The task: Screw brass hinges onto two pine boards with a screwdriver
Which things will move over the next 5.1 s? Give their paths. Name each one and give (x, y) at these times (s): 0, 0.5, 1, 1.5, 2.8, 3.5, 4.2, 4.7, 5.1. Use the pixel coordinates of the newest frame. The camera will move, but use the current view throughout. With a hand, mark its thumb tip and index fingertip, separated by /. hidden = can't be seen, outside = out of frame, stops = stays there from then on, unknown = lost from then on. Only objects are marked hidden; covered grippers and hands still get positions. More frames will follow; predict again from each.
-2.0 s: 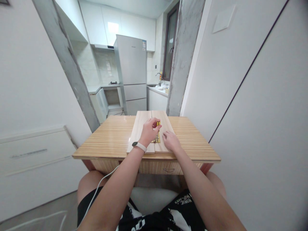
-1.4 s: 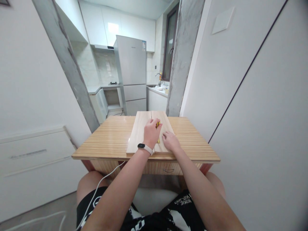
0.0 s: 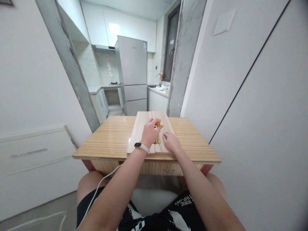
yellow and black screwdriver: (158, 127) (158, 127) (160, 127) (161, 126) (186, 140) hidden hidden hidden hidden
two pine boards joined by a brass hinge: (153, 130) (153, 130) (153, 130) (153, 130) (153, 130) (153, 130) (154, 126) (156, 112) (159, 105)
left hand: (161, 126)/(162, 122) (159, 125)/(160, 123) (162, 127)/(163, 123) (163, 125)/(164, 122) (136, 137)/(134, 135) (138, 135)/(136, 137) (140, 134)/(137, 132) (139, 129)/(136, 122) (140, 123)/(136, 116)
right hand: (163, 136)/(163, 136) (163, 136)/(163, 136) (163, 137)/(163, 137) (162, 132)/(159, 127) (188, 144)/(184, 142) (170, 136)/(174, 136) (169, 135)/(169, 134) (175, 130)/(176, 125) (175, 126)/(179, 119)

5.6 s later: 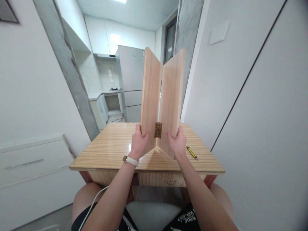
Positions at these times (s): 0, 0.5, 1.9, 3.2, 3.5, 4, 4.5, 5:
two pine boards joined by a brass hinge: (160, 106) (159, 109) (160, 108) (161, 114) (158, 125) (155, 137) (154, 139) (154, 139)
left hand: (149, 132)/(144, 127) (139, 130)/(135, 122) (140, 131)/(135, 123) (141, 132)/(134, 119) (140, 138)/(135, 127) (140, 144)/(138, 138) (141, 146)/(139, 140) (140, 145)/(139, 142)
right hand: (169, 132)/(174, 127) (178, 132)/(182, 124) (179, 132)/(184, 124) (179, 135)/(183, 128) (177, 139)/(179, 132) (172, 145)/(173, 140) (170, 146)/(171, 142) (172, 143)/(175, 145)

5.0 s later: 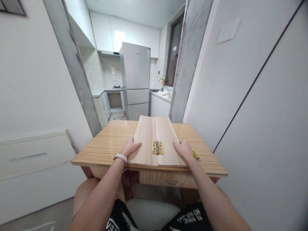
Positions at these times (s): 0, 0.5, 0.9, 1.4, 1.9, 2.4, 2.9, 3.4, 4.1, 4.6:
yellow and black screwdriver: (193, 153) (191, 149) (189, 147) (168, 145) (170, 147) (182, 149) (201, 151) (206, 152) stops
two pine boards joined by a brass hinge: (156, 138) (156, 139) (156, 139) (156, 139) (156, 139) (166, 140) (181, 141) (186, 141) stops
right hand: (174, 142)/(177, 145) (181, 144)/(183, 145) (189, 147)/(189, 148) (169, 146)/(170, 146) (169, 149)/(173, 149) (182, 151)/(185, 150) (200, 153)/(202, 152) (215, 149)/(216, 151) (214, 151)/(212, 151) (213, 146)/(212, 149)

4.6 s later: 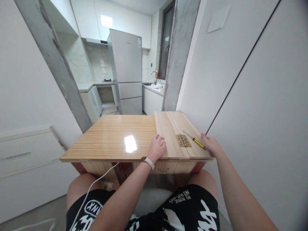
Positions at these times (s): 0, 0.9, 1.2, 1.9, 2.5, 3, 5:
yellow and black screwdriver: (195, 140) (171, 138) (164, 138) (162, 136) (164, 122) (151, 122) (144, 125)
two pine boards joined by a brass hinge: (178, 132) (156, 131) (149, 130) stops
left hand: (164, 142)/(165, 139) (140, 139)/(139, 135) (133, 138)/(133, 134) (141, 134)/(143, 131) (144, 133)/(146, 133) stops
right hand: (202, 134)/(201, 138) (177, 133)/(176, 136) (169, 133)/(169, 136) (162, 138)/(167, 137) (162, 120)/(164, 121) (149, 120)/(152, 119) (138, 111)/(144, 120)

